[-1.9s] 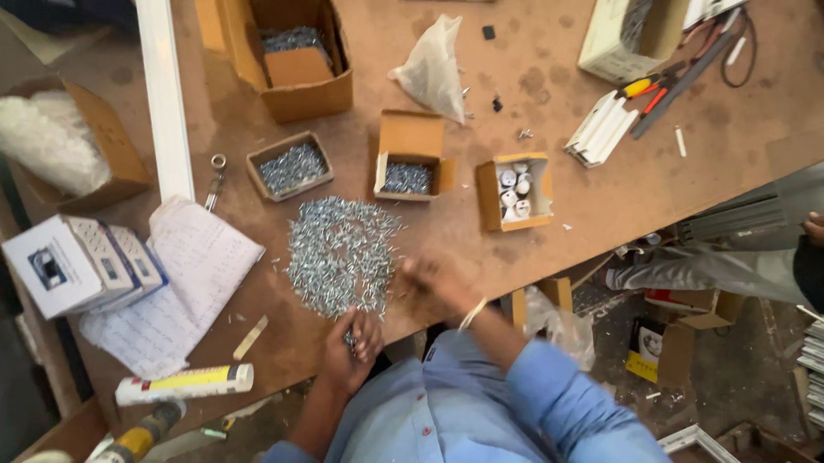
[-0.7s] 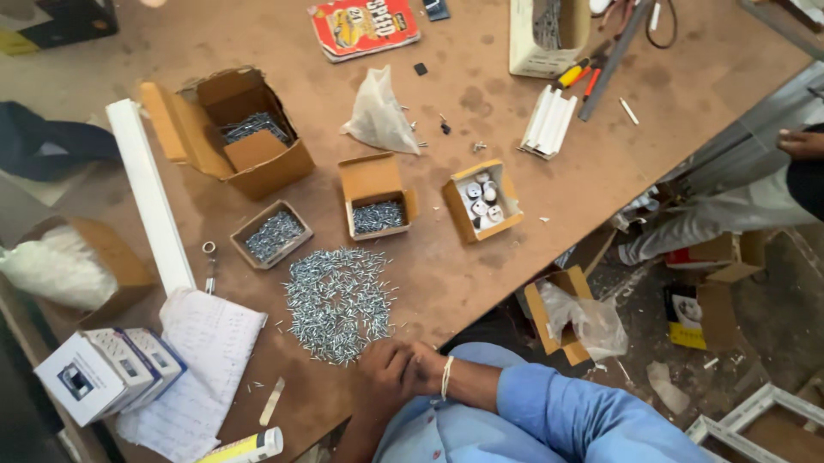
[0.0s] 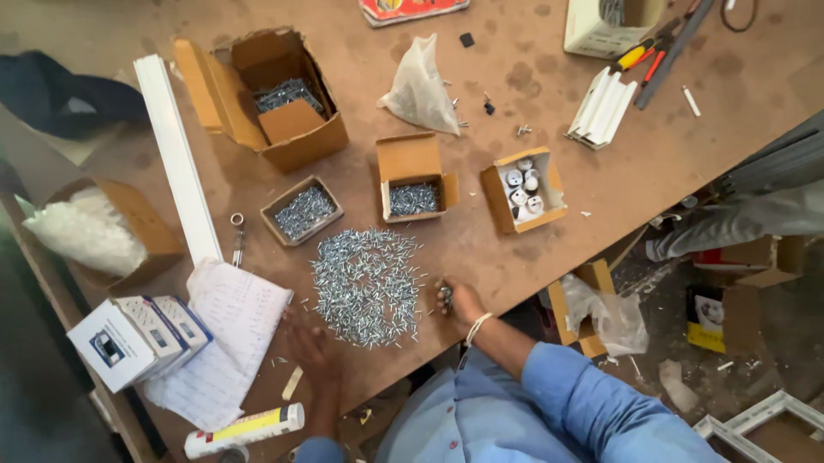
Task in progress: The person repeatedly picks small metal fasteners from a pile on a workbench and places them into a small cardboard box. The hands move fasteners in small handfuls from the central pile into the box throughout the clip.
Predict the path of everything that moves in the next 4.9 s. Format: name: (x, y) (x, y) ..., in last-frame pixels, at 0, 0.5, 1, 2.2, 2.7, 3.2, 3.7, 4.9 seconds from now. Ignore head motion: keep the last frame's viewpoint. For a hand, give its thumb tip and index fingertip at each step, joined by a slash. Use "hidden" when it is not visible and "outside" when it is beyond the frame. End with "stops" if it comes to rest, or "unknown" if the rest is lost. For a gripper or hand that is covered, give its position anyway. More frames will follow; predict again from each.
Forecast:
handwritten paper sheet: (221, 345) (202, 347) (181, 348) (222, 339) stops
handful of small screws: (445, 298) (429, 285) (411, 285) (368, 277) hidden hidden hidden hidden
left hand: (319, 323)/(294, 309) (258, 303)/(225, 299) (224, 328)/(213, 313) (293, 331)/(273, 319) (294, 332)/(275, 321) stops
right hand: (442, 268)/(432, 281) (426, 265)/(410, 265) (408, 284)/(398, 273) (380, 273)/(369, 263) (402, 317)/(408, 283) (393, 293)/(383, 282) (416, 268)/(402, 268) (393, 311)/(384, 286)

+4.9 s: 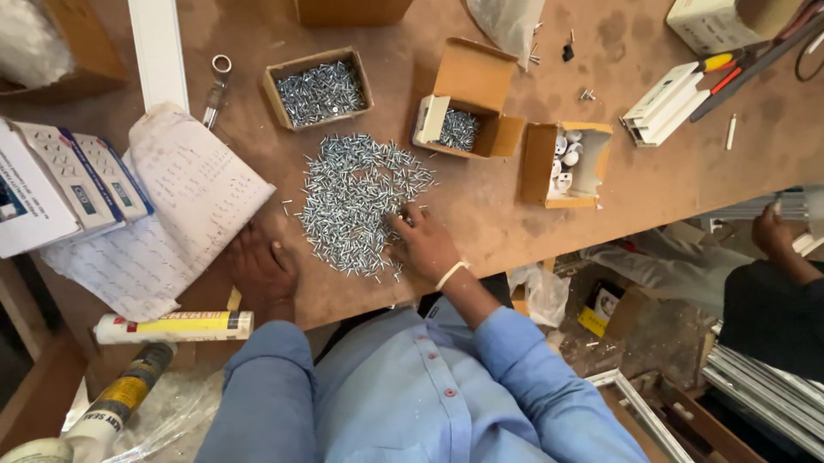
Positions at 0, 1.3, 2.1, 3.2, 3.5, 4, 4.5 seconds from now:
handful of small screws: (403, 219) (491, 148) hidden hidden hidden hidden hidden
handful of small screws: hidden hidden hidden hidden (370, 209) (418, 210) (423, 199)
right hand: (393, 249)/(392, 219) (483, 147)/(480, 128) (511, 116)/(497, 102) (380, 239)/(386, 186) (368, 239)/(357, 216) (425, 201)/(419, 201) (419, 172)/(405, 179)

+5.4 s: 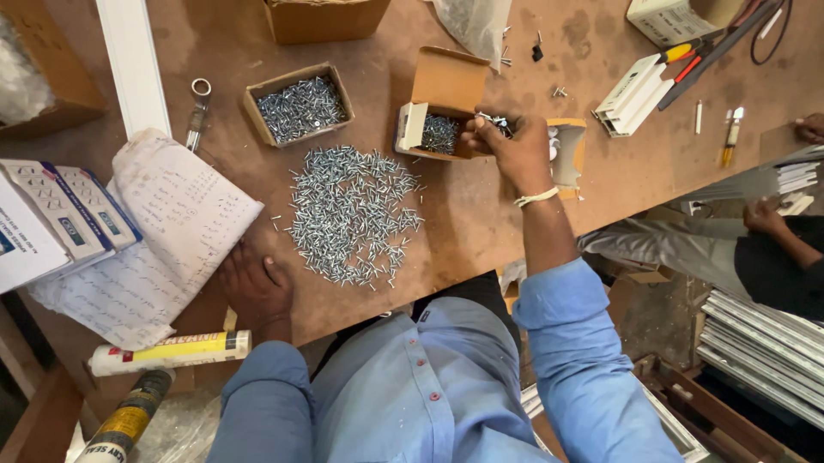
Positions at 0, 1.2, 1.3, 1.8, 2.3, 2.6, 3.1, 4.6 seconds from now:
handful of small screws: (496, 125) (511, 127) (512, 127) (511, 119) (505, 122) (498, 121) (491, 124) (473, 126)
right hand: (481, 119)/(479, 110) (487, 118)/(495, 113) (487, 117)/(495, 113) (497, 117)/(496, 102) (481, 119)/(488, 116) (477, 119)/(478, 105) (469, 125)/(473, 109) (487, 125)/(472, 114)

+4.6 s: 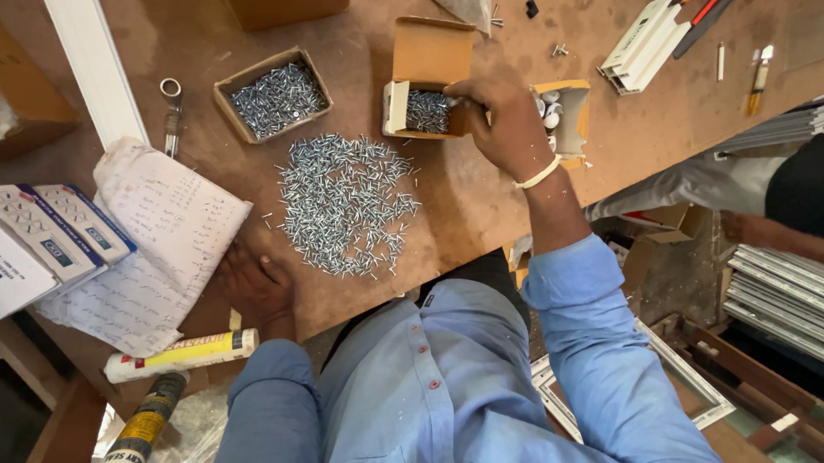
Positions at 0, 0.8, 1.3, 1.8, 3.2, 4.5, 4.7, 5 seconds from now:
handful of small screws: hidden (357, 204) (391, 214) (401, 262) (502, 130) hidden hidden hidden
handful of small screws: hidden hidden hidden hidden (344, 310) (351, 308) (377, 304) (404, 305)
left hand: (262, 254)/(236, 237) (257, 251)/(230, 234) (260, 253)/(232, 236) (314, 266)/(336, 248) (333, 282)/(362, 278) (340, 280)/(370, 273) (361, 279)/(394, 268) (382, 270)/(429, 260)
right hand: (472, 99)/(454, 88) (347, 223)/(337, 205) (376, 182)/(364, 198) (402, 274)/(378, 249) (481, 120)/(464, 92) (500, 141)/(496, 122) (425, 271)/(420, 253) (404, 322)/(399, 292)

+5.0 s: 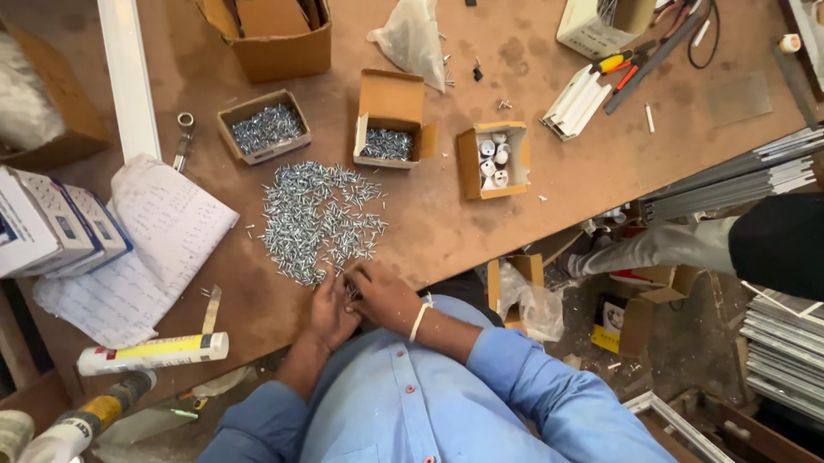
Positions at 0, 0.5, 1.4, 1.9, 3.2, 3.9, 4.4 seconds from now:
handful of small screws: (350, 291) hidden hidden hidden (331, 300) (323, 305) hidden
left hand: (331, 258)/(375, 250) (334, 271)/(369, 271) (361, 280)/(348, 312) (348, 272)/(352, 295) (335, 269)/(349, 274) (319, 272)/(345, 276) (352, 264)/(365, 279)
right hand: (349, 308)/(345, 277) (347, 313)/(343, 298) (397, 224)/(402, 222) (373, 263)/(377, 264) (398, 195)/(395, 188) (406, 144)/(411, 136) (364, 268)/(345, 282)

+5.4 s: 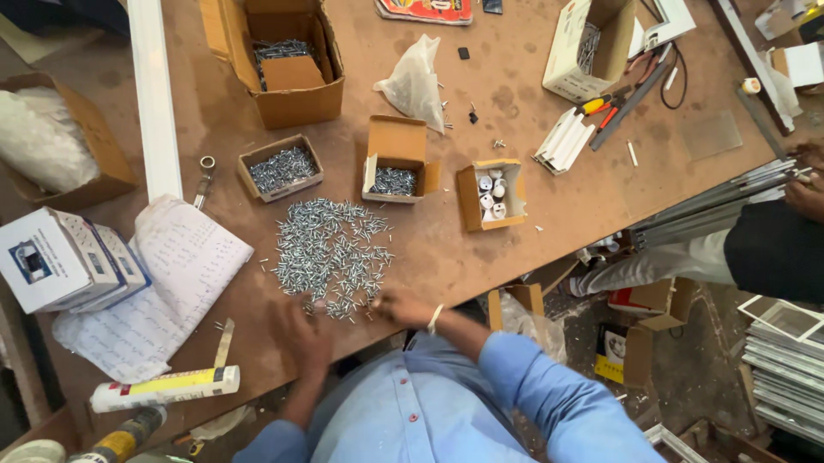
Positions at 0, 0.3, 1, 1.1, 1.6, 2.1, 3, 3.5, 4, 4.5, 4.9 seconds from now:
left hand: (321, 301)/(308, 291) (287, 305)/(280, 295) (289, 304)/(282, 295) (288, 303)/(277, 296) (273, 310)/(262, 300) (284, 302)/(278, 303) (255, 381)/(270, 381) (255, 383)/(272, 377) (259, 383)/(272, 384) stops
right hand: (364, 305)/(364, 306) (412, 194)/(401, 185) (419, 150)/(421, 139) (419, 148)/(419, 135) (420, 134)/(427, 127) (423, 121)/(432, 113) (332, 275)/(334, 230) (306, 285)/(290, 264) (348, 255)/(348, 242) (348, 252)/(347, 244) (340, 240)/(334, 249)

